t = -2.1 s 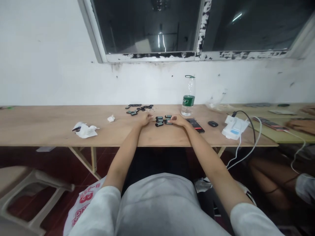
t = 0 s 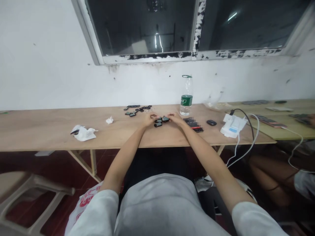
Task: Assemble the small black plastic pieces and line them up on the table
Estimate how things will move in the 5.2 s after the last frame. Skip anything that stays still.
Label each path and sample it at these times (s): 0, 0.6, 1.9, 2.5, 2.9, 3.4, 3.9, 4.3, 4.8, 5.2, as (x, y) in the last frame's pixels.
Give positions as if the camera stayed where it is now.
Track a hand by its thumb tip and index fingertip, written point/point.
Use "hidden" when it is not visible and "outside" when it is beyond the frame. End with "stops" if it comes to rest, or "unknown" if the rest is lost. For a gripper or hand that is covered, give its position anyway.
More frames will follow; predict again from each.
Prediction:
small black plastic piece with grey face: (158, 125) (158, 125) (159, 127) (161, 118) (161, 118) (160, 120) (161, 120) (161, 124) stops
left hand: (159, 117)/(158, 118) (152, 123)/(152, 121) (153, 118)/(151, 118) (159, 117)/(159, 116) (160, 118)/(160, 117) (160, 122)/(158, 120) (160, 124)/(159, 121) (161, 126)/(160, 125) (151, 122)/(153, 122) (153, 122)/(153, 121)
right hand: (164, 116)/(166, 118) (169, 120)/(168, 121) (159, 129)/(160, 125) (159, 117)/(162, 118) (159, 116)/(163, 116) (159, 120)/(161, 119) (161, 118)/(163, 121) (163, 119)/(158, 119) (163, 121)/(160, 121) (159, 122)/(160, 122)

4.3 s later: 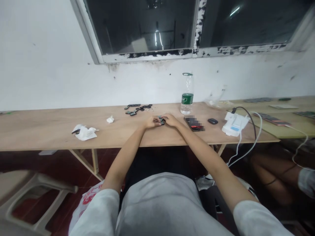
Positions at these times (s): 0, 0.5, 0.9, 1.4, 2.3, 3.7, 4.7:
left hand: (161, 125)/(160, 124) (152, 121)/(154, 121) (154, 121)/(154, 120) (155, 117)/(155, 115) (157, 118)/(157, 115) (156, 121)/(157, 120) (157, 116)/(158, 115)

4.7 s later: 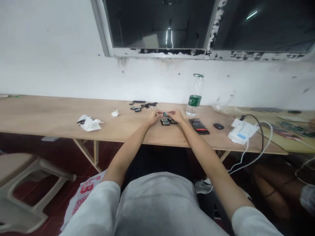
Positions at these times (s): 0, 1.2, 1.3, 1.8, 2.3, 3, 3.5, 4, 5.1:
small black plastic piece with grey face: (166, 114) (164, 114) (163, 116) (163, 119) stops
left hand: (162, 115)/(163, 113) (163, 117)/(163, 114) (163, 117)/(162, 115) (166, 121)/(166, 119) (166, 126)/(166, 121) (157, 111)/(156, 113) (159, 115)/(158, 116) (158, 116)/(159, 117) (162, 112)/(162, 114)
right hand: (165, 114)/(167, 114) (164, 112)/(166, 115) (167, 112)/(168, 114) (171, 117)/(169, 118) (168, 120)/(168, 121) (176, 117)/(173, 115) (174, 117)/(170, 116) (175, 116)/(172, 114) (174, 114)/(173, 113)

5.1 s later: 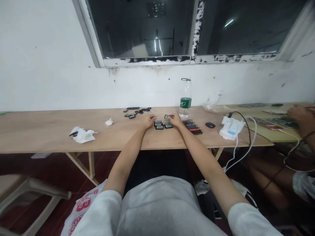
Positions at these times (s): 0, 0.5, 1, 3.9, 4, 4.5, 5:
left hand: (156, 117)/(156, 119) (161, 119)/(164, 118) (159, 119)/(163, 118) (151, 120)/(151, 121) (153, 118)/(152, 120) (160, 119)/(164, 119) (160, 119)/(165, 117)
right hand: (168, 118)/(167, 117) (163, 116)/(163, 116) (162, 115)/(163, 116) (164, 125)/(168, 125) (162, 124)/(168, 122) (162, 117)/(166, 116) (162, 115)/(167, 115)

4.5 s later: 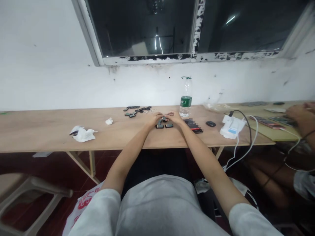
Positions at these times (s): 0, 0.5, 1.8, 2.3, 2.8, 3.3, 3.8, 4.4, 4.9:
small black plastic piece with grey face: (169, 126) (169, 126) (169, 126) (170, 125) (162, 120) (163, 119) stops
left hand: (160, 118)/(164, 117) (160, 118)/(165, 116) (148, 123)/(149, 117) (151, 118)/(152, 117) (160, 119)/(163, 119) (161, 118)/(164, 119) (159, 119)/(164, 117) stops
right hand: (162, 116)/(167, 115) (162, 114)/(167, 114) (167, 122)/(172, 123) (168, 126)/(173, 124) (159, 118)/(163, 118) (161, 115)/(164, 116) stops

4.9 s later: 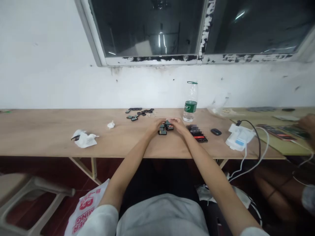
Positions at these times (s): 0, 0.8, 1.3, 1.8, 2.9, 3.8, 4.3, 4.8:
small black plastic piece with grey face: (162, 132) (162, 132) (162, 133) (163, 133) (166, 126) (166, 129) (162, 135) (162, 135)
left hand: (162, 123)/(167, 121) (148, 126)/(149, 122) (151, 128)/(150, 122) (156, 124)/(158, 122) (162, 128)/(166, 124) (156, 121)/(158, 121) (148, 127)/(147, 125) (151, 118)/(150, 119)
right hand: (166, 120)/(168, 120) (172, 130)/(174, 132) (165, 132)/(165, 132) (163, 134)/(164, 132) (167, 124)/(170, 124) (164, 126)/(166, 127) (163, 131)/(163, 133) (161, 130)/(161, 130)

